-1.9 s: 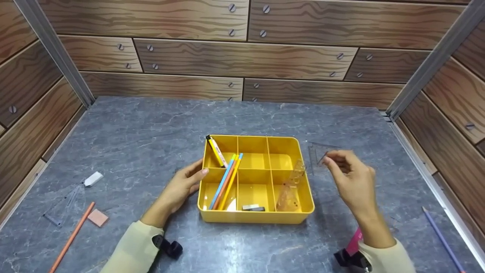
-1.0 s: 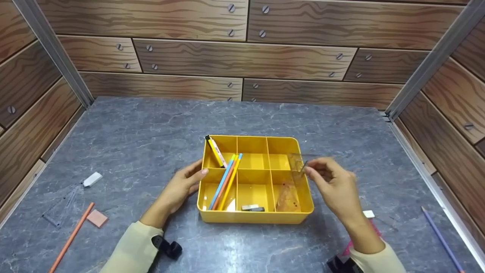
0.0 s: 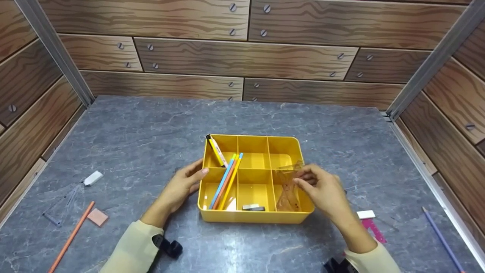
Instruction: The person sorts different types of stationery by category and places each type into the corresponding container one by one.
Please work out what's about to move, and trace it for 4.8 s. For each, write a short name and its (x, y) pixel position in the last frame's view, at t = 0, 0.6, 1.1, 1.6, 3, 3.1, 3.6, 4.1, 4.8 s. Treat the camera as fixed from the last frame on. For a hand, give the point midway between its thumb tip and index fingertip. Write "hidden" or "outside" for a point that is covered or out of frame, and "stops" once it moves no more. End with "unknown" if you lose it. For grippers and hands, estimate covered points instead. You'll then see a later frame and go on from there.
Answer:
white eraser: (365, 215) (365, 215) (365, 215) (365, 215) (365, 215) (365, 215) (364, 215) (364, 211) (346, 191)
right hand: (302, 181) (302, 177) (306, 176) (316, 174) (360, 206) (361, 208) (366, 215) (367, 214) (349, 194)

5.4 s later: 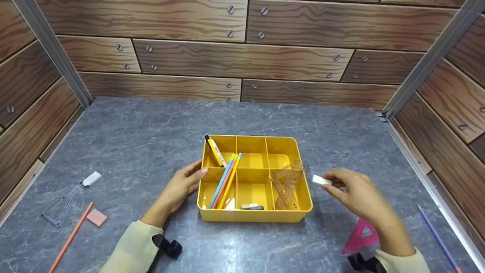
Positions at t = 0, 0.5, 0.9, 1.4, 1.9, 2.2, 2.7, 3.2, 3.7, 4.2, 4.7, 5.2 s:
white eraser: (322, 180) (304, 179) (294, 179) (282, 181) (274, 187) (274, 187) (265, 193) (261, 197) (256, 191) stops
right hand: (325, 185) (310, 182) (299, 183) (287, 184) (281, 189) (280, 190) (272, 196) (265, 199) (265, 195) (282, 188) (308, 184) (332, 180)

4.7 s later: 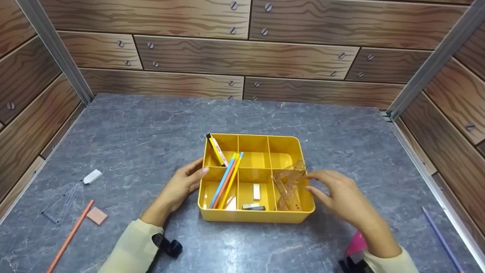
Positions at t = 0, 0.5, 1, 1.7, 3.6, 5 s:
right hand: (310, 185) (335, 180) (355, 191) (363, 193) (367, 206) (364, 222)

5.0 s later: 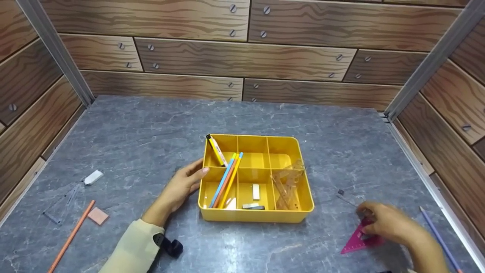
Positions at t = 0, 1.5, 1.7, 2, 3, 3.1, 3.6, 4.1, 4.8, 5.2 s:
pink triangular set square: (361, 238) (351, 223) (350, 222) (350, 221) (350, 218) (350, 218) (349, 212) (344, 211) (333, 198) (333, 191)
right hand: (362, 221) (363, 225) (364, 224) (363, 224) (363, 223) (364, 223) (363, 222) (355, 215) (342, 200) (342, 193)

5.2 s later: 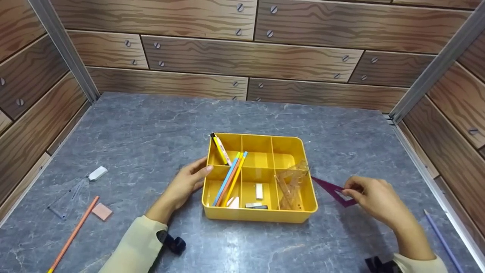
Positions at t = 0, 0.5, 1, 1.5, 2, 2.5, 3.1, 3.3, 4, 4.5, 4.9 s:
pink triangular set square: (337, 192) (336, 188) (335, 173) (320, 168) (314, 164) (308, 166) (291, 175) (286, 178) (288, 183) (285, 193) (285, 193)
right hand: (346, 194) (346, 187) (347, 174) (333, 168) (329, 164) (320, 163) (302, 172) (297, 175) (300, 180) (306, 181) (332, 181)

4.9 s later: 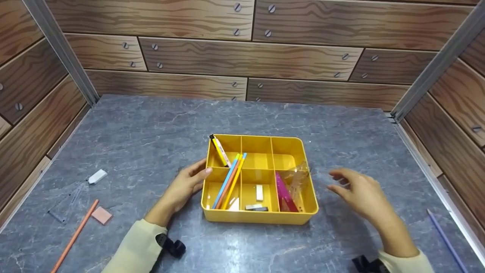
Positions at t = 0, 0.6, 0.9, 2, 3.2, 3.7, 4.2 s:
clear straight ruler: (371, 211) (371, 211) (352, 197) (353, 200) (361, 207) (365, 211) (369, 214)
right hand: (333, 182) (358, 199) (361, 204) (364, 207) (366, 211) unknown

